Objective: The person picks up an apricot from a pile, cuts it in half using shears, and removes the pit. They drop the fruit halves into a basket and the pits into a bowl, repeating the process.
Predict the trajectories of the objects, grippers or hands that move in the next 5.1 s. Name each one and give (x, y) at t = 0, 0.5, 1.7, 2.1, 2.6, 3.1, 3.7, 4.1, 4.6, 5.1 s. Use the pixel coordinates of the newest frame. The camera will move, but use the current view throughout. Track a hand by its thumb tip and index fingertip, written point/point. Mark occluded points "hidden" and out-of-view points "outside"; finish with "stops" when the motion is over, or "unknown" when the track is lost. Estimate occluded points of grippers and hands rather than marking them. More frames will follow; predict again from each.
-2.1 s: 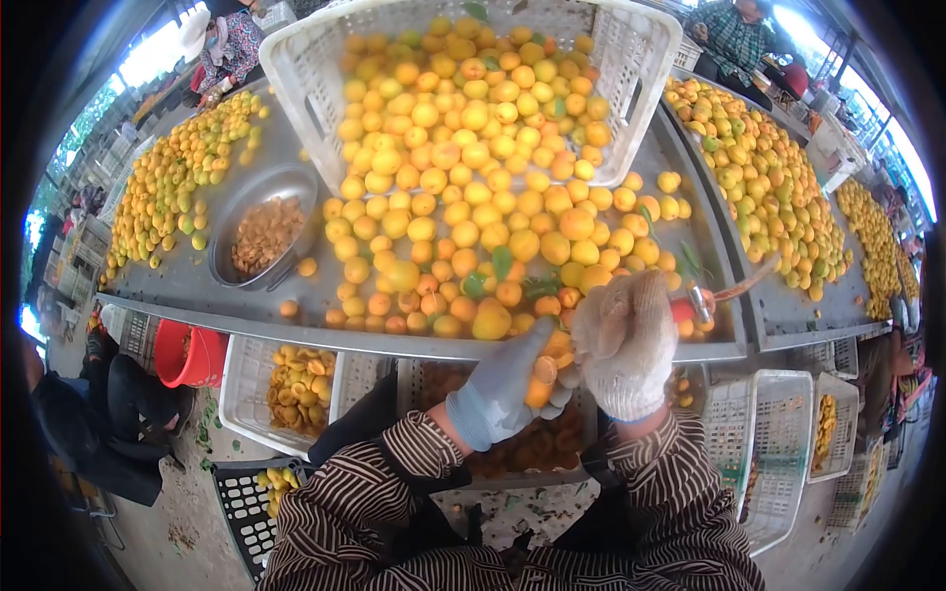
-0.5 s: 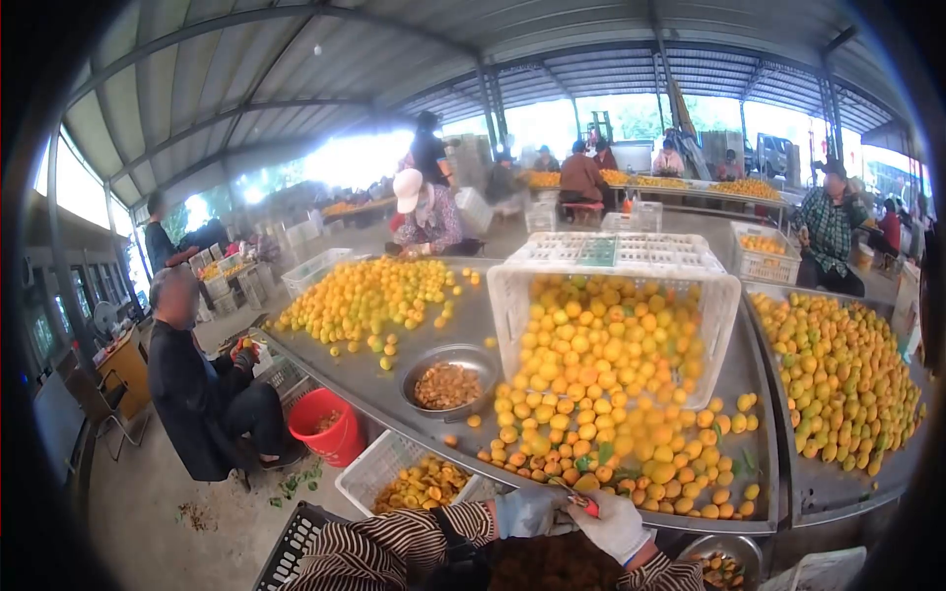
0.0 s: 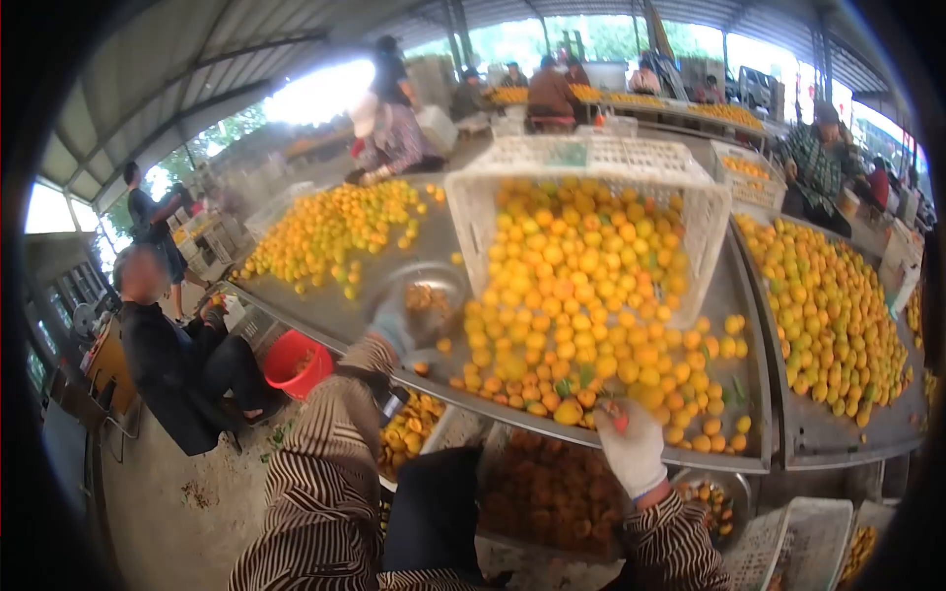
red-handled curved cutting tool: (616, 412) (666, 392) (674, 392) (696, 386) (677, 394) (665, 393) (627, 430) (599, 488) (545, 542) (541, 538)
orange apricot: hidden hidden hidden hidden hidden hidden (580, 427) (551, 468) (508, 521) (506, 533)
left hand: (426, 292)/(442, 297) (507, 317)/(501, 312) (569, 340)/(577, 318) (556, 301)/(546, 297) (552, 278)/(550, 261) (560, 273)/(548, 255) (571, 428)/(579, 402) (542, 480)/(558, 457) (514, 551)/(532, 496) (511, 556)/(525, 510)
right hand: (601, 412)/(612, 402) (646, 387)/(651, 386) (650, 385)/(654, 382) (670, 379)/(673, 375) (653, 385)/(655, 385) (641, 387)/(646, 385) (575, 462)/(586, 421) (568, 497)/(582, 475) (529, 552)/(547, 534) (533, 548)/(548, 530)

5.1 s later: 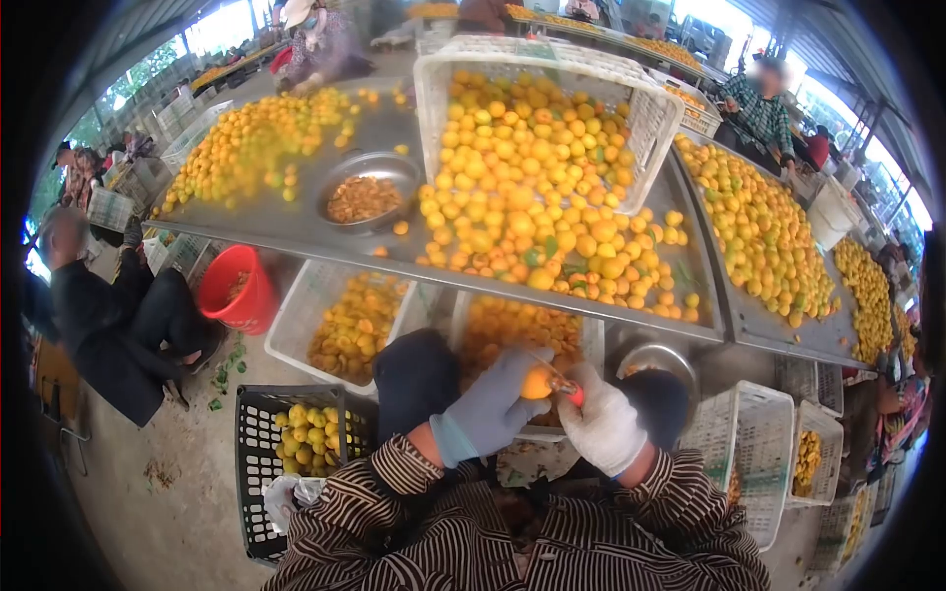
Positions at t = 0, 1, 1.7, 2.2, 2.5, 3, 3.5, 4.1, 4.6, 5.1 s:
red-handled curved cutting tool: (566, 386) (595, 404) (569, 410) (573, 405) (570, 401) (583, 371) (570, 386) (590, 383) (621, 365) (580, 396)
orange apricot: (537, 383) (531, 356) (543, 363) (529, 363) (546, 363) (544, 331) (558, 352) (560, 386) (583, 367) (549, 372)
left hand: (545, 408)/(551, 353) (533, 373)/(549, 331) (543, 381)/(563, 344) (542, 380)/(554, 348) (523, 348)/(569, 351) (558, 347)/(563, 324) (534, 335)/(575, 348) (557, 359)/(580, 376) (573, 377)/(577, 336) (510, 329)/(558, 340)
right hand: (562, 397)/(570, 376) (573, 422)/(575, 416) (560, 422)/(570, 412) (566, 423)/(578, 414) (562, 415)/(574, 409) (577, 391)/(588, 385) (561, 402)/(569, 389) (565, 405)/(562, 363) (589, 378)/(577, 367) (551, 408)/(567, 362)

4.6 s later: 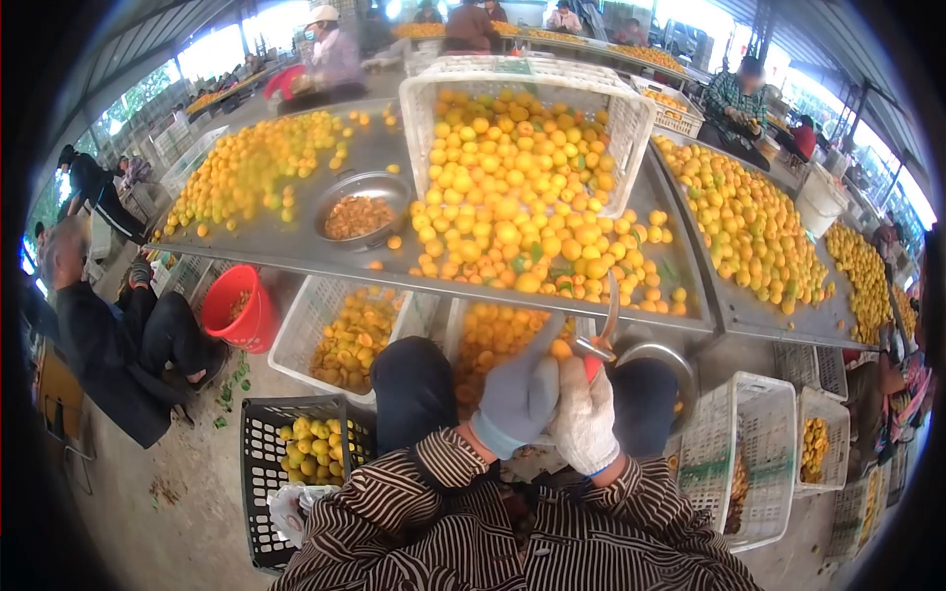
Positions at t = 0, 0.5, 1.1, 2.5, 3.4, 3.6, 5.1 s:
red-handled curved cutting tool: (597, 347) (561, 379) (649, 308) (565, 370) (544, 388) (548, 387) (614, 265)
orange apricot: (560, 350) (531, 360) (534, 390) (532, 391) hidden hidden hidden
left hand: (550, 358)/(554, 322) (493, 322)/(539, 330) (524, 349)/(555, 370) (522, 350)/(547, 363) (521, 375)/(531, 381) (477, 354)/(494, 361) (517, 205)/(498, 203)
right hand: (567, 360)/(557, 353) (533, 391)/(547, 349) (601, 299)/(588, 326) (552, 379)/(560, 359) (529, 396)/(533, 374) (529, 396)/(535, 373) (592, 267)/(588, 269)

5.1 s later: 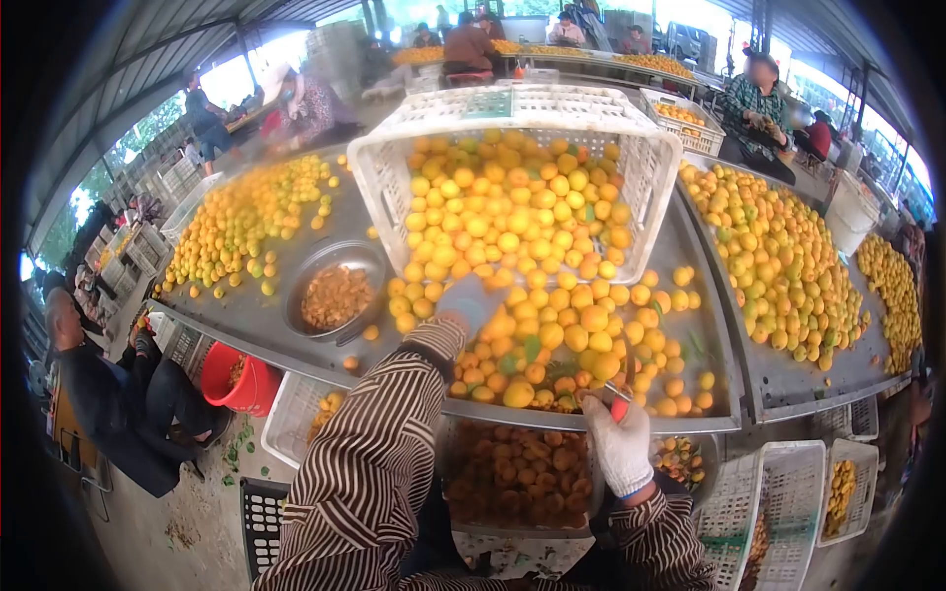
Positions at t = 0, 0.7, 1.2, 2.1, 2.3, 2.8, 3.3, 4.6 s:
red-handled curved cutting tool: (621, 394) (591, 428) (519, 504) (502, 571) (552, 559) (545, 554) (532, 566) (533, 547)
orange apricot: hidden (514, 384) (477, 499) (467, 552) (450, 542) (471, 536) (468, 532) (471, 522)
left hand: (505, 292)/(484, 286) (525, 409)/(528, 359) (497, 533)/(497, 483) outside/(496, 529) (470, 581)/(474, 517) (466, 555)/(485, 500) (487, 566)/(488, 511) (447, 519)/(485, 490)
right hand: (591, 400)/(586, 398) (562, 445)/(563, 426) (511, 517)/(523, 493) outside (507, 586)/(504, 568) (520, 574)/(535, 565) (511, 582)/(527, 566) (518, 565)/(538, 555)

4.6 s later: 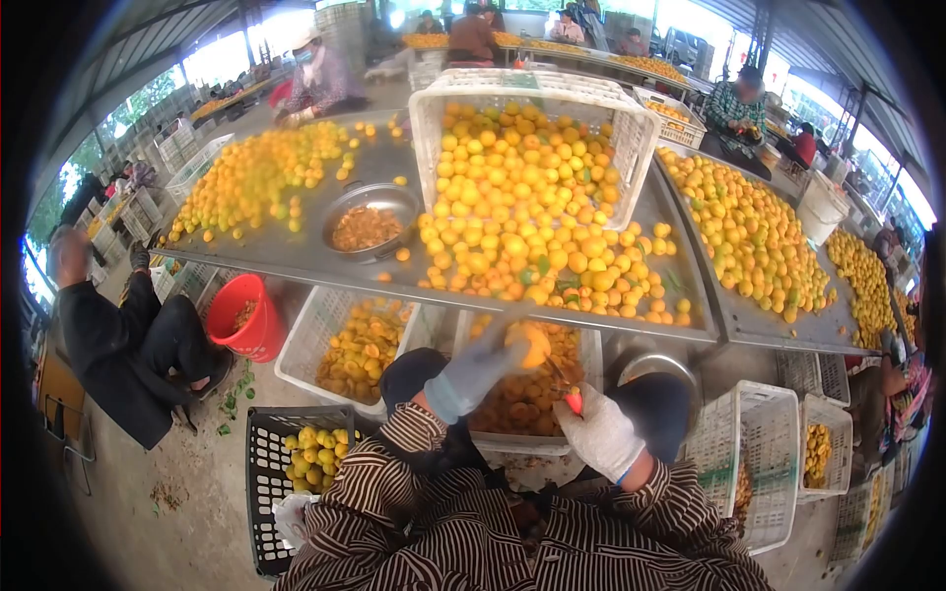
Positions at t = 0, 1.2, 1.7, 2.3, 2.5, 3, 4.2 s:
red-handled curved cutting tool: (569, 389) (618, 375) (574, 389) (642, 360) (640, 336) (618, 364) (665, 340)
orange apricot: (528, 344) (537, 363) (558, 387) (602, 374) (577, 367) (555, 374) (555, 416)
left hand: (515, 330)/(535, 323) (525, 342)/(554, 366) (554, 362)/(560, 359) (580, 370)/(591, 341) (530, 342)/(580, 350) (512, 336)/(560, 352) (560, 412)/(571, 383)
right hand: (559, 405)/(572, 402) (578, 400)/(578, 372) (543, 412)/(561, 360) (631, 367)/(595, 378) (645, 345)/(590, 360) (598, 380)/(574, 365) (630, 322)/(617, 361)

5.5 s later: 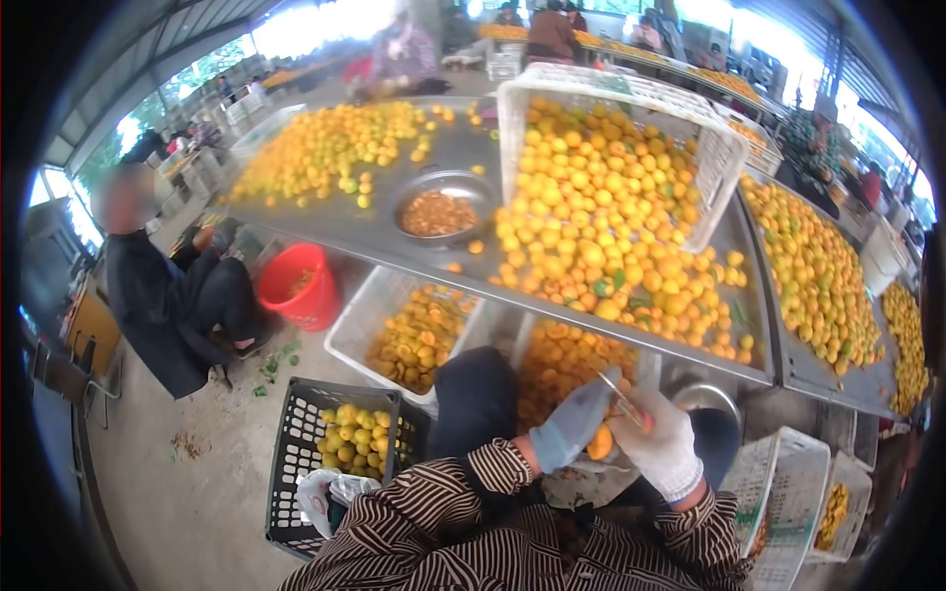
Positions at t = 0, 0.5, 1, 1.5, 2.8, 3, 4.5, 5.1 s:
red-handled curved cutting tool: (625, 402) (593, 358) (611, 243) (710, 297) (685, 304) (685, 301) (726, 297) (720, 306)
orange apricot: (599, 440) (572, 412) (526, 351) (570, 350) hidden hidden hidden hidden
left hand: (612, 400)/(618, 365) (572, 370)/(595, 395) (525, 322)/(546, 340) (584, 337)/(578, 341) (567, 361)/(578, 352) (566, 370)/(580, 360) (607, 378)/(606, 375) (634, 414)/(633, 412)
right hand: (613, 421)/(623, 391) (587, 373)/(601, 357) (595, 262)/(603, 253) (691, 306)/(685, 307) (674, 312)/(678, 315) (675, 311)/(679, 315) (709, 305)/(708, 308) (706, 312)/(707, 314)

